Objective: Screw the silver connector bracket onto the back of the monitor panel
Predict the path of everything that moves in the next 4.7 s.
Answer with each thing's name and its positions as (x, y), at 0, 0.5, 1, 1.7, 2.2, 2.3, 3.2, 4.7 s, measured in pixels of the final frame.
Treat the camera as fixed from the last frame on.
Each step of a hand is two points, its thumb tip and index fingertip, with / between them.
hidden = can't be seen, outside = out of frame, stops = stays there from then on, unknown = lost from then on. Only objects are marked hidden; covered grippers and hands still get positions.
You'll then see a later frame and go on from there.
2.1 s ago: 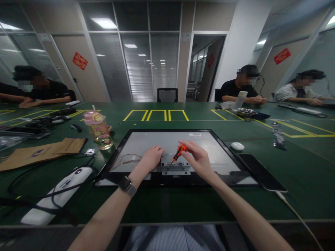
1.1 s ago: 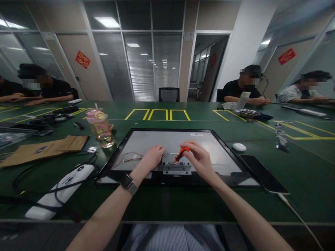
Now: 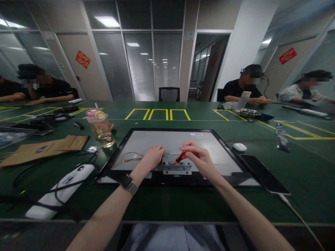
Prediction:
right hand: (185, 153)/(179, 150) (186, 150)/(180, 147) (187, 150)/(179, 140) (183, 153)/(179, 149) (182, 152)/(179, 148) (185, 150)/(179, 145) (184, 153)/(179, 150) (185, 153)/(180, 153)

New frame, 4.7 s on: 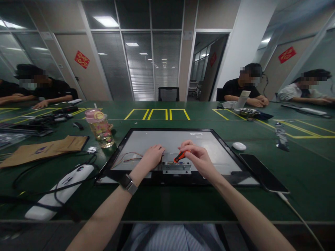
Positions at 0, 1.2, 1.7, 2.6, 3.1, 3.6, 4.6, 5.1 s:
right hand: (185, 152)/(179, 152) (187, 151)/(179, 145) (187, 152)/(178, 144) (182, 153)/(180, 151) (186, 150)/(181, 150) (187, 147)/(181, 146) (184, 150)/(178, 142) (184, 151)/(180, 150)

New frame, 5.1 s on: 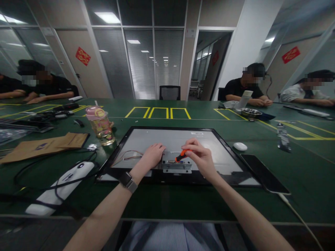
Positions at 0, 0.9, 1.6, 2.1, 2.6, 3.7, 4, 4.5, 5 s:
right hand: (185, 150)/(181, 149) (187, 153)/(185, 154) (188, 147)/(181, 142) (190, 145)/(182, 141) (188, 147)/(182, 146) (188, 149)/(181, 146) (188, 150)/(183, 150) stops

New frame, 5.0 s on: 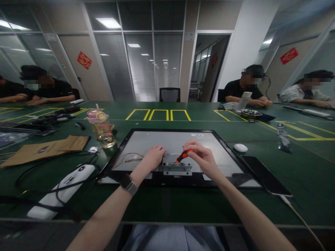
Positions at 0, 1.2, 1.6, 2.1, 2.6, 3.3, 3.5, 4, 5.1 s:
orange and black screwdriver: (181, 158) (171, 169) (187, 146) (197, 139) stops
left hand: (161, 154)/(166, 152) (162, 154)/(166, 152) (164, 151)/(164, 155) (163, 170)/(167, 171) (165, 166)/(167, 170) (167, 168)/(170, 174) (167, 168)/(169, 173) (166, 167)/(169, 170) (167, 169)/(169, 171)
right hand: (188, 152)/(183, 151) (178, 171)/(177, 167) (194, 144)/(192, 142) (206, 133)/(203, 136) stops

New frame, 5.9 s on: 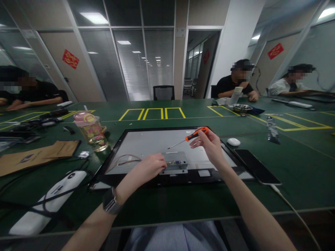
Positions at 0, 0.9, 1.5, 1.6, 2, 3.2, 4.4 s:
orange and black screwdriver: (189, 137) (187, 139) (183, 143) (183, 142) (175, 153) (168, 153) (171, 154)
left hand: (163, 167)/(166, 170) (162, 169)/(163, 173) (161, 167)/(163, 171) (161, 162)/(162, 165) (157, 155)/(164, 154) stops
right hand: (198, 131)/(196, 133) (195, 133)/(193, 135) (190, 137)/(191, 133) (189, 138)/(191, 133) (177, 149)/(178, 142) (175, 145)/(167, 139) (174, 149)/(170, 147)

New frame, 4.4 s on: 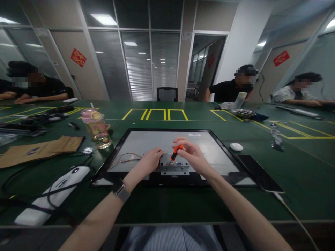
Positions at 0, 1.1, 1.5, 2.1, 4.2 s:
orange and black screwdriver: (174, 155) (187, 152) stops
left hand: (159, 157)/(166, 156) (159, 157)/(165, 154) (159, 156)/(165, 154) (159, 157)/(165, 154) (167, 158)/(177, 147)
right hand: (177, 149)/(174, 147) (186, 143)/(187, 138) (189, 139)/(187, 140) (189, 138)/(185, 138) (193, 139)/(187, 137)

